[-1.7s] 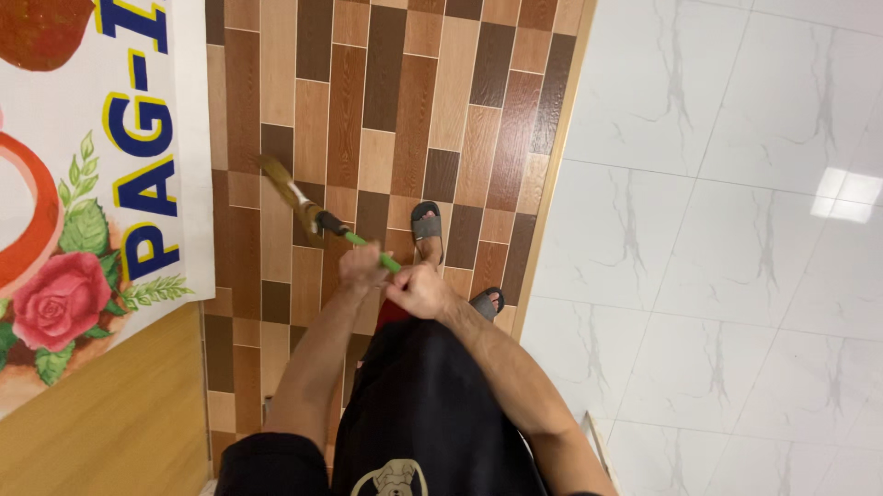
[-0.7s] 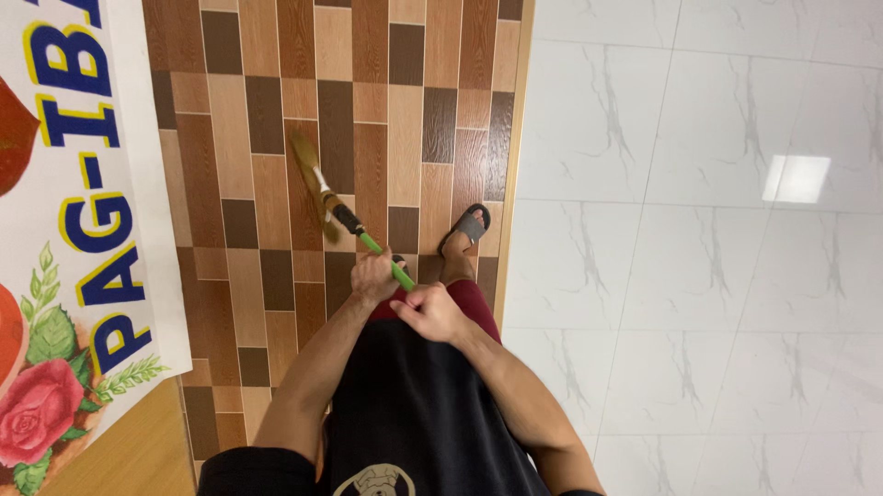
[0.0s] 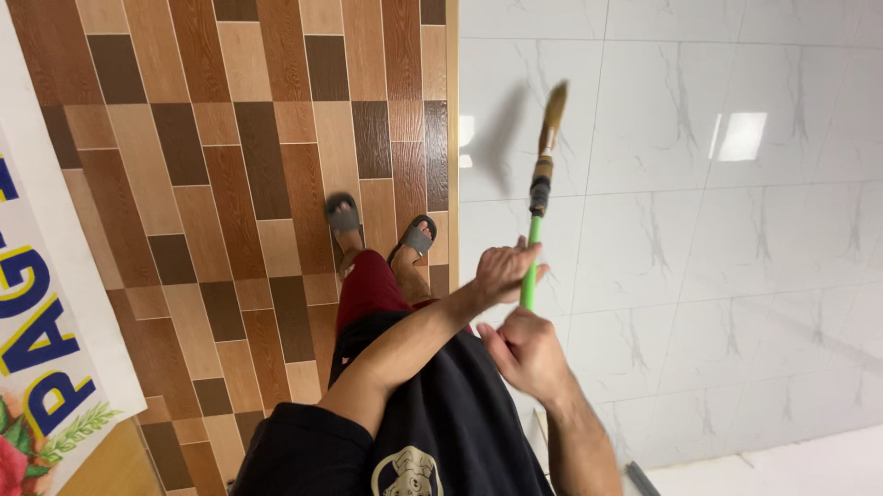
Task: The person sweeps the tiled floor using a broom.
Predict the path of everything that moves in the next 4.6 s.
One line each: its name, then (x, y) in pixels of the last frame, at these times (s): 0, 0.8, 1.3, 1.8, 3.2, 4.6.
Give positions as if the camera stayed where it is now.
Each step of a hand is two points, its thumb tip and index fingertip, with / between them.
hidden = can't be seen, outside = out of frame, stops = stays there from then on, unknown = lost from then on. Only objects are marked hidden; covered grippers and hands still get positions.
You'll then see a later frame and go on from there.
broom with green handle: (539, 197) (220, 105) (342, 14) outside outside outside
left hand: (542, 264)/(529, 244) (322, 174)/(305, 173) (396, 138)/(386, 116) (297, 75)/(284, 69) outside outside
right hand: (482, 330)/(505, 353) (279, 182)/(290, 192) (255, 171)/(291, 197) (247, 60)/(280, 77) outside outside

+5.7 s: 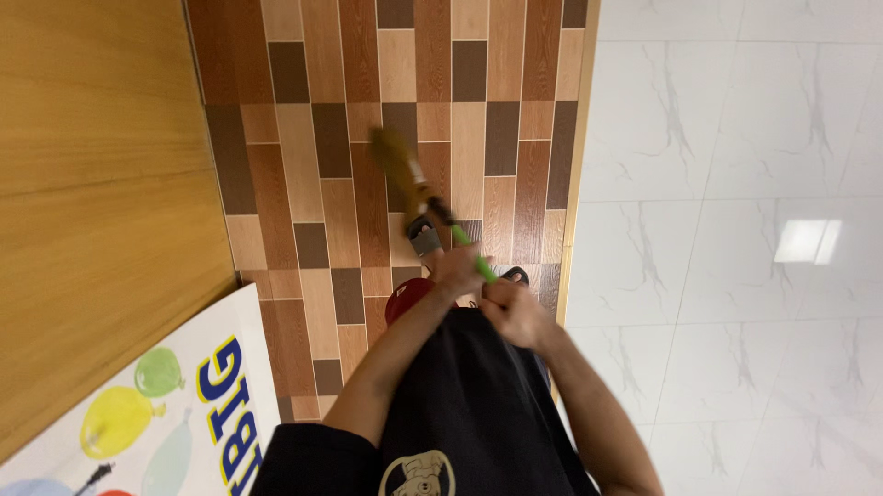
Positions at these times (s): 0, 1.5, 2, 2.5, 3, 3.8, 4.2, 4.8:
broom with green handle: (443, 212) outside outside outside outside outside outside outside
left hand: (496, 267)/(480, 251) (603, 67)/(582, 75) outside outside outside outside outside outside/(493, 11)
right hand: (483, 302)/(489, 317) (583, 58)/(604, 69) outside outside outside outside outside outside

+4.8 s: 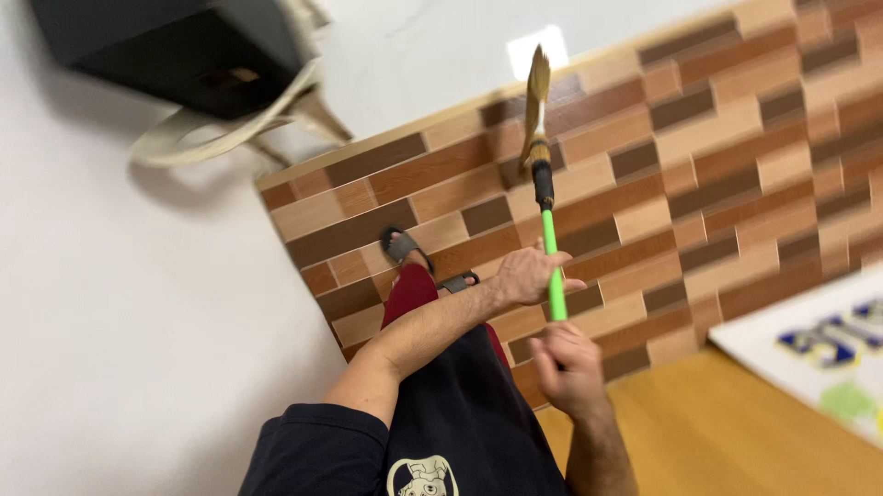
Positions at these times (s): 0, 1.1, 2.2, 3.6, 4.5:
broom with green handle: (544, 186) (557, 133) (641, 192) (772, 153) (880, 223)
left hand: (578, 292)/(557, 267) (521, 212)/(506, 202) (586, 247)/(579, 239) (682, 247)/(682, 241) (790, 289)/(794, 282)
right hand: (533, 344)/(543, 359) (570, 268)/(534, 266) (641, 290)/(632, 296) (822, 276)/(813, 286) outside

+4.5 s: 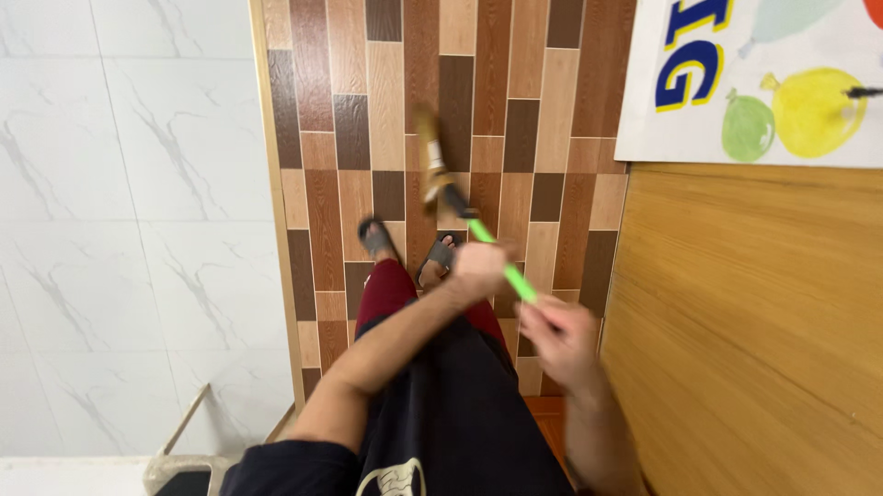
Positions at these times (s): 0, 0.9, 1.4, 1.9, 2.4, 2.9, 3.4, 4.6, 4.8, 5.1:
broom with green handle: (459, 205) (188, 72) (319, 69) (496, 4) outside outside outside outside outside outside
left hand: (508, 276)/(504, 264) (307, 138)/(306, 128) (413, 112)/(430, 106) (518, 71)/(525, 60) (477, 20)/(481, 8) outside outside outside outside outside
right hand: (525, 311)/(516, 312) (261, 143)/(267, 135) (315, 137)/(319, 119) (480, 67)/(484, 57) outside/(466, 6) outside outside outside outside outside

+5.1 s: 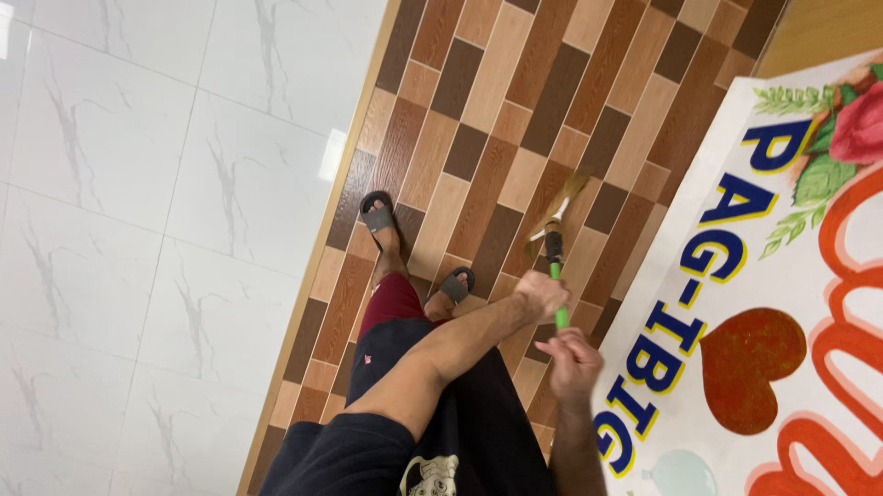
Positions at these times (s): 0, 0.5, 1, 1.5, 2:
broom with green handle: (555, 248) (311, 60) outside outside outside
left hand: (554, 310)/(550, 301) (371, 139)/(366, 134) (325, 22)/(321, 24) outside outside
right hand: (559, 340)/(549, 349) (385, 145)/(378, 157) (324, 0)/(343, 14) outside outside

